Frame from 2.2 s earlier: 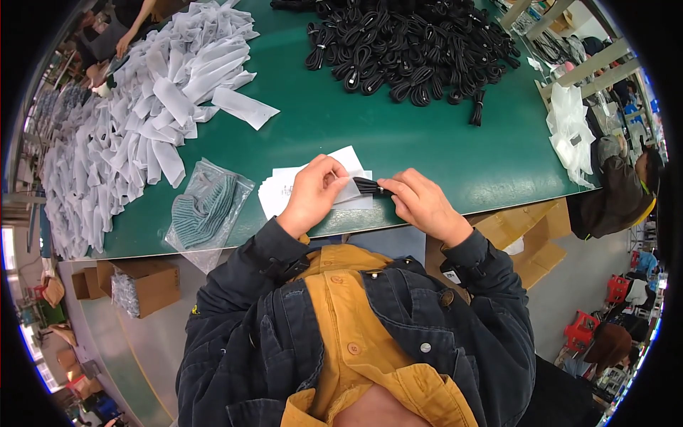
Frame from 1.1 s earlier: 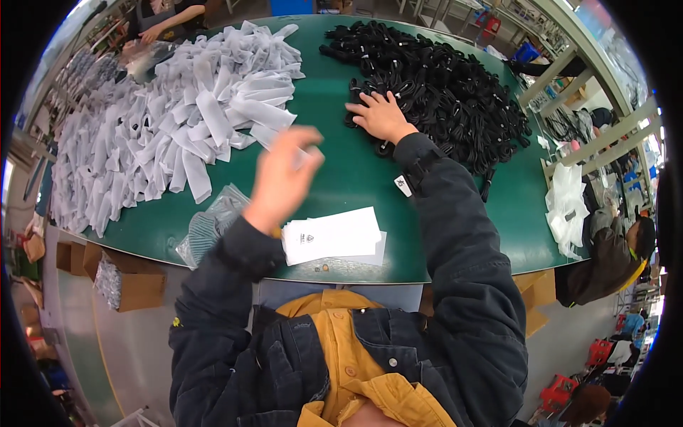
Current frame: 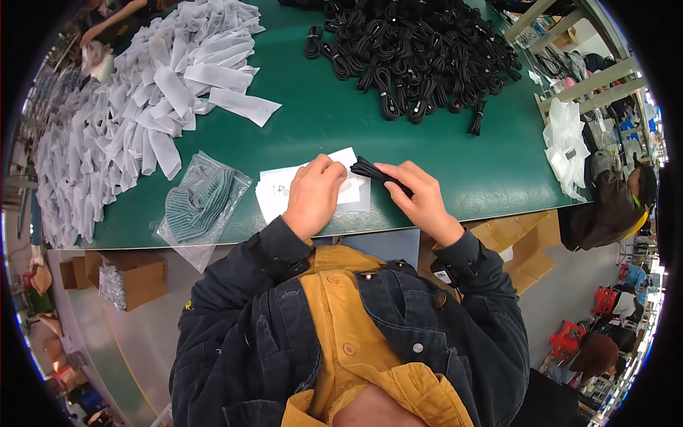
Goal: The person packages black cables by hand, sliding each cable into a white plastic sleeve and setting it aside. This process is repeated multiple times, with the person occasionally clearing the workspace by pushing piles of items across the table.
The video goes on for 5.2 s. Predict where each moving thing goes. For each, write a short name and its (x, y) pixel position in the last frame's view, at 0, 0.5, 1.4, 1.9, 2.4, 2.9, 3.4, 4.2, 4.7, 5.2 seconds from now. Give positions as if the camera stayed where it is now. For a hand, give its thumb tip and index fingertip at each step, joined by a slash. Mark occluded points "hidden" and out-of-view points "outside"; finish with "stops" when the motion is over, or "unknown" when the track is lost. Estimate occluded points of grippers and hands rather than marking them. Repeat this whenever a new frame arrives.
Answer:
coiled black cable: (378, 175) (361, 185) hidden hidden hidden hidden hidden hidden hidden hidden
white plastic sleeve: (290, 184) (295, 170) (276, 94) (250, 83) stops
coiled black cable: hidden hidden hidden (382, 126) (380, 176) (367, 181) (364, 180) (361, 153) (328, 145) hidden
white plastic sleeve: hidden hidden (313, 178) (301, 179) (297, 182) (293, 182) (288, 177) (332, 171) (333, 160) (238, 104)
left hand: (339, 179)/(338, 176) (335, 181)/(335, 177) (265, 72)/(270, 73) (341, 180)/(339, 164) (342, 181)/(337, 179) (335, 179)/(333, 177) (331, 182)/(332, 179) (336, 152)/(331, 153) (322, 122)/(334, 123) (325, 180)/(305, 120)
right hand: (390, 184)/(380, 163) (381, 191)/(367, 178) (380, 103)/(380, 87) (391, 137)/(388, 120) (397, 191)/(384, 165) (392, 197)/(374, 174) (390, 196)/(373, 175) (365, 165)/(370, 145) (341, 161)/(338, 153) (335, 56)/(338, 36)

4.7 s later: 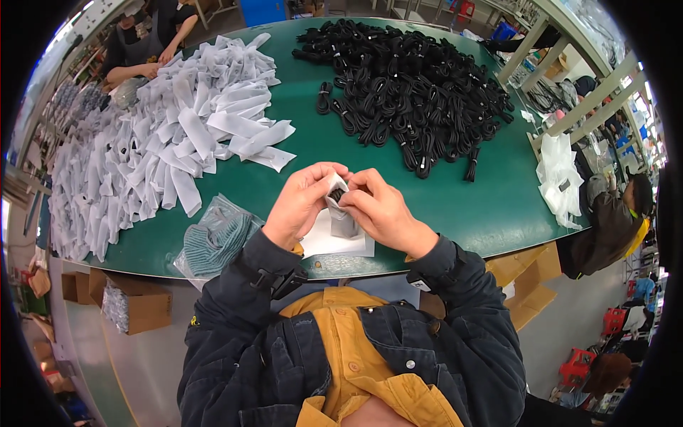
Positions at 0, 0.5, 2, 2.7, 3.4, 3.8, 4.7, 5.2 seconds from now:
white plastic sleeve: (340, 208) (259, 155) stops
coiled black cable: hidden hidden (402, 217) (390, 243) (385, 246) (380, 215) hidden hidden
white plastic sleeve: hidden hidden (333, 238) (315, 234) (327, 214) (356, 227) (287, 98) (287, 98)
coiled black cable: hidden hidden (401, 180) (401, 180) (401, 180) (401, 180) (392, 222) (384, 248)
stack of white sleeves: (331, 239) (331, 239) (328, 244) (312, 239) stops
left hand: (332, 175)/(342, 175) (333, 227)/(316, 171) (320, 243)/(315, 228) (353, 238)/(350, 236) (357, 236)/(358, 236) (357, 209)/(354, 208) (355, 243)/(352, 240) (350, 237)/(347, 236)
right hand: (348, 209)/(345, 203) (343, 112)/(345, 93) (404, 224)/(402, 212) (396, 248)/(397, 234) (385, 248)/(382, 234) (384, 227)/(389, 205) (407, 235)/(405, 227) (405, 258)/(400, 249)

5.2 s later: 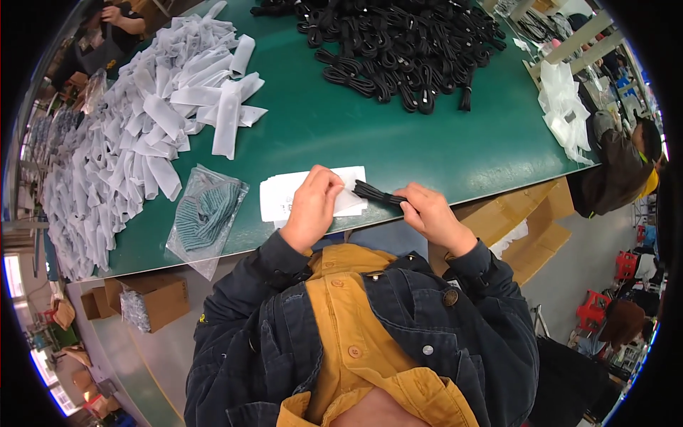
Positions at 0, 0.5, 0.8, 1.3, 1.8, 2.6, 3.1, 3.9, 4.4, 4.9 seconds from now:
white plastic sleeve: (297, 193) (313, 174) (349, 191) (250, 96) (257, 81) stops
coiled black cable: (349, 80) (349, 80) (349, 80) (353, 81) (360, 126) (383, 203) (377, 210) (368, 190) (345, 170) hidden
white plastic sleeve: hidden hidden hidden (316, 193) (306, 194) (298, 193) (297, 185) (323, 191) (323, 194) (274, 127)
left hand: (341, 189)/(338, 188) (349, 195)/(346, 192) (345, 184)/(343, 180) (218, 95)/(223, 92) (356, 200)/(352, 194) (343, 195)/(339, 192) (344, 203)/(342, 201) (335, 192)/(331, 190) (331, 168)/(326, 169) (227, 102)/(235, 96)
right hand: (406, 205)/(399, 195) (395, 200)/(385, 202) (384, 196)/(377, 183) (368, 100)/(367, 82) (370, 139)/(376, 130) (405, 206)/(406, 206) (395, 205)/(394, 211) (383, 203)/(381, 190) (349, 183)/(351, 164) (342, 93)/(340, 88)

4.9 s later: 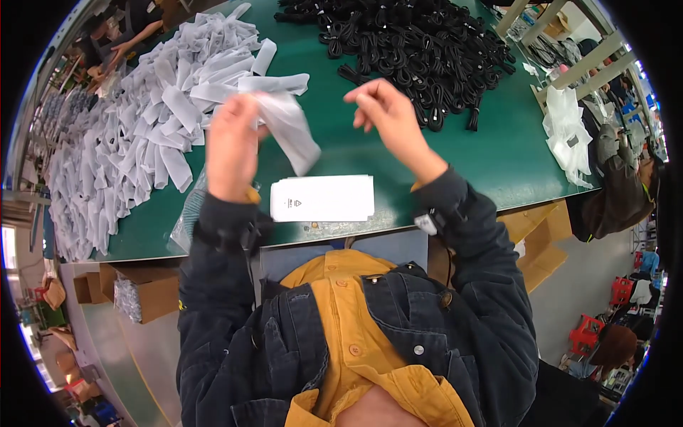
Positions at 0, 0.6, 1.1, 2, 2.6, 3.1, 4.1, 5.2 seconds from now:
coiled black cable: hidden (397, 123) (401, 189) (385, 205) hidden hidden hidden hidden
white plastic sleeve: (322, 197) (310, 198) (310, 197) (348, 203) (336, 186) (266, 131) stops
coiled black cable: hidden hidden (406, 118) (406, 118) (406, 118) (408, 120) (397, 209) hidden
white plastic sleeve: hidden hidden hidden hidden hidden (305, 197) (303, 196) (276, 107)
left hand: (246, 100)/(254, 96) (358, 202)/(353, 200) (351, 200)/(348, 199) (351, 193)/(348, 190) (324, 151)/(333, 149) (351, 199)/(349, 185) (352, 198)/(349, 197) (264, 101)/(259, 91)
right hand: (356, 103)/(354, 98) (402, 141)/(407, 123) (409, 206)/(413, 191) (388, 212)/(380, 197) (355, 174)/(351, 163) (413, 140)/(420, 134) (415, 222)/(417, 218) (419, 119)/(424, 108)

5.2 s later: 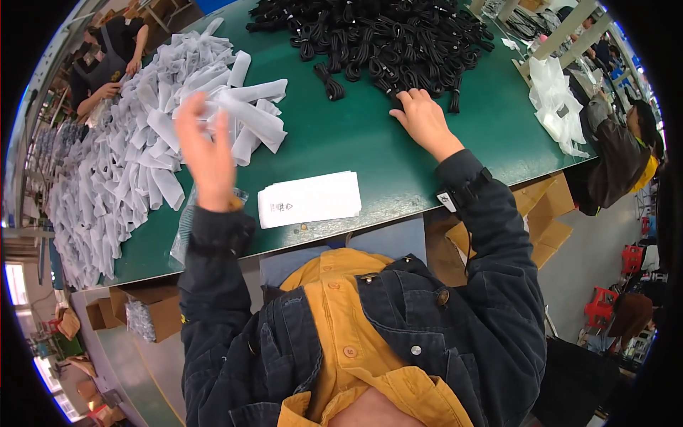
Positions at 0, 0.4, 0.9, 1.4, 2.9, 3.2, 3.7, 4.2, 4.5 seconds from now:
coiled black cable: (393, 93) (384, 131) (378, 196) (372, 212) hidden hidden hidden hidden hidden
white plastic sleeve: (309, 197) (297, 201) (291, 206) (296, 196) (213, 115) stops
coiled black cable: hidden hidden hidden hidden (411, 150) (383, 184) (377, 203) (332, 152) hidden
white plastic sleeve: hidden hidden hidden hidden (298, 201) (294, 201) (305, 180) (321, 172) (271, 113)
left hand: (236, 114)/(230, 105) (347, 201)/(343, 195) (328, 196)/(327, 194) (339, 206)/(339, 204) (347, 203)/(343, 195) (339, 199)/(334, 195) (347, 199)/(345, 197) (310, 141)/(315, 146) (245, 85)/(252, 83)
right hand: (398, 109)/(402, 97) (394, 147)/(400, 135) (399, 210)/(399, 195) (385, 216)/(380, 204) (416, 159)/(416, 144) (396, 188)/(389, 178) (378, 198)/(374, 192) (356, 176)/(348, 160) (412, 120)/(414, 101)

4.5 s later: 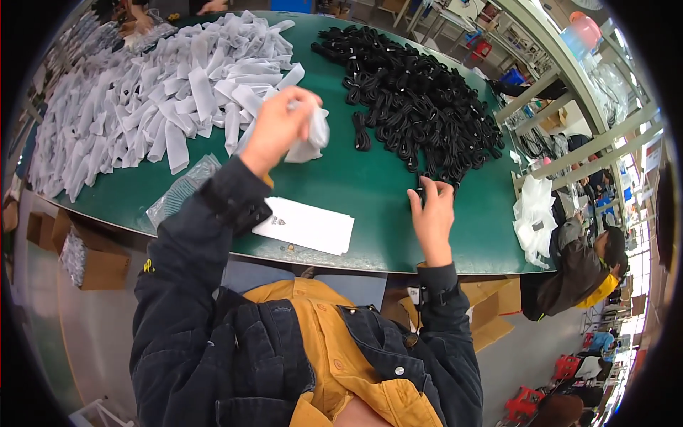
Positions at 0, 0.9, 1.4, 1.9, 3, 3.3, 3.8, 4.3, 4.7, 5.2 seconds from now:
white plastic sleeve: (309, 133) (283, 108) (283, 108) (283, 108) (283, 108) hidden hidden hidden hidden hidden
coiled black cable: (422, 192) (398, 206) (370, 237) (362, 249) hidden hidden hidden hidden hidden hidden
white plastic sleeve: (307, 224) (295, 221) (291, 220) (299, 211) (350, 204) (303, 110) (304, 82) stops
coiled black cable: hidden hidden hidden hidden hidden hidden hidden (430, 196) (368, 238) (358, 244)
white plastic sleeve: hidden hidden hidden hidden hidden (304, 223) (294, 221) stops
pile of black cables: (418, 98) (418, 98) (418, 98) (418, 98) (418, 98) (418, 98) (414, 105) (412, 126) stops
left hand: (310, 99)/(313, 100) (339, 237)/(336, 232) (332, 227)/(330, 226) (339, 234)/(339, 231) (352, 174)/(361, 177) (283, 103)/(289, 100) (337, 243)/(337, 234) (336, 234)/(333, 230) (332, 227)/(329, 225) (323, 230)/(323, 228)
right hand: (416, 194)/(425, 178) (402, 214)/(407, 205) (380, 244)/(379, 235) (363, 252)/(362, 245) (364, 203)/(364, 192) (426, 149)/(431, 140) (422, 170)/(432, 149) (426, 193)/(433, 187) (383, 245)/(388, 240) (371, 255)/(377, 248)

